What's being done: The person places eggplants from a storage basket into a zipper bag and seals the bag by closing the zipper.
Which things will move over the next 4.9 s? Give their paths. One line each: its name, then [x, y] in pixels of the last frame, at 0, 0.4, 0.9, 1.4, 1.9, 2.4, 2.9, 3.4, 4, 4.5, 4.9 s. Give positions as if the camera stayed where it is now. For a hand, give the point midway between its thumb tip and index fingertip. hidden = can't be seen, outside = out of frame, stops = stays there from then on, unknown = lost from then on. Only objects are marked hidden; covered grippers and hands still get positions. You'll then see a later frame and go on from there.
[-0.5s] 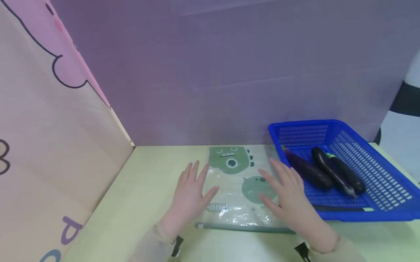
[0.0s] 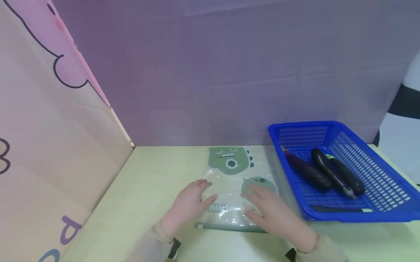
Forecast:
clear zipper bag with green dinosaur print: [241, 187] [241, 187] [242, 187] [243, 186] [243, 186] [243, 182] [243, 180] [241, 178] stops
left hand: [215, 188] [216, 204] [215, 219] [215, 219] [215, 216] [216, 210] [218, 199] [221, 188] [218, 186] stops
right hand: [244, 202] [244, 211] [247, 224] [249, 225] [251, 219] [250, 200] [252, 191] [251, 186] [251, 185] [254, 182] [256, 180]

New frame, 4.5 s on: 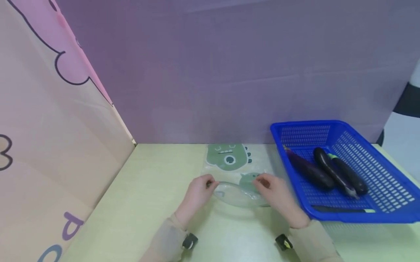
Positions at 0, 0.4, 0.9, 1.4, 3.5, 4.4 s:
right hand: [255, 181] [257, 179] [265, 174] [275, 175] [309, 159] [305, 159]

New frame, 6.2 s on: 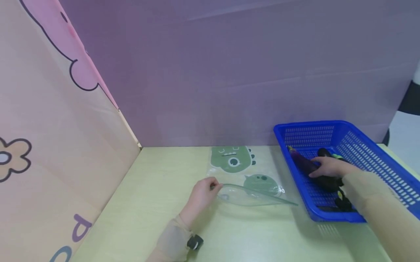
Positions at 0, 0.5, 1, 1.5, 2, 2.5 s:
purple eggplant with tapered stem end: [314, 171] [314, 172] [314, 171] [313, 169] [310, 167] [308, 163]
right hand: [313, 169] [313, 170] [313, 168] [312, 165] [310, 161] [310, 156]

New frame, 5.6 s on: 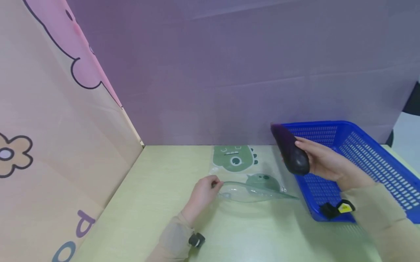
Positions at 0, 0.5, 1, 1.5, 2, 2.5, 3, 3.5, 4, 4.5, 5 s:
purple eggplant with tapered stem end: hidden hidden [272, 177] [269, 188] [266, 194] [271, 193] [265, 198] [259, 199] [256, 197] [252, 196] [251, 193]

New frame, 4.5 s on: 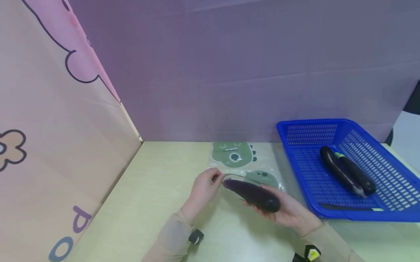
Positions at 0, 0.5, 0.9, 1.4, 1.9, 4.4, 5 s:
purple eggplant with tapered stem end: [252, 194] [250, 192] [247, 192] [243, 191] [238, 187] [219, 174] [215, 174]
left hand: [225, 177] [226, 178] [230, 180] [232, 182] [232, 182] [223, 192] [222, 193]
right hand: [257, 188] [257, 187] [255, 188] [251, 189] [244, 184] [224, 177] [222, 177]

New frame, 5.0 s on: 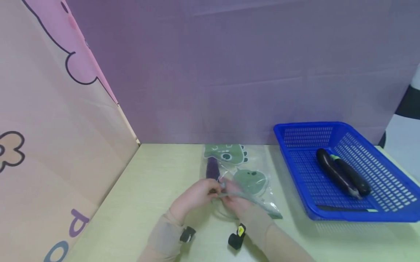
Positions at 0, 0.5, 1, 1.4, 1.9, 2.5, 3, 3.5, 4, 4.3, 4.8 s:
right hand: [220, 178] [216, 180] [218, 185] [219, 193] [221, 193] [225, 195] [231, 202] [234, 204] [241, 196] [242, 194] [251, 184]

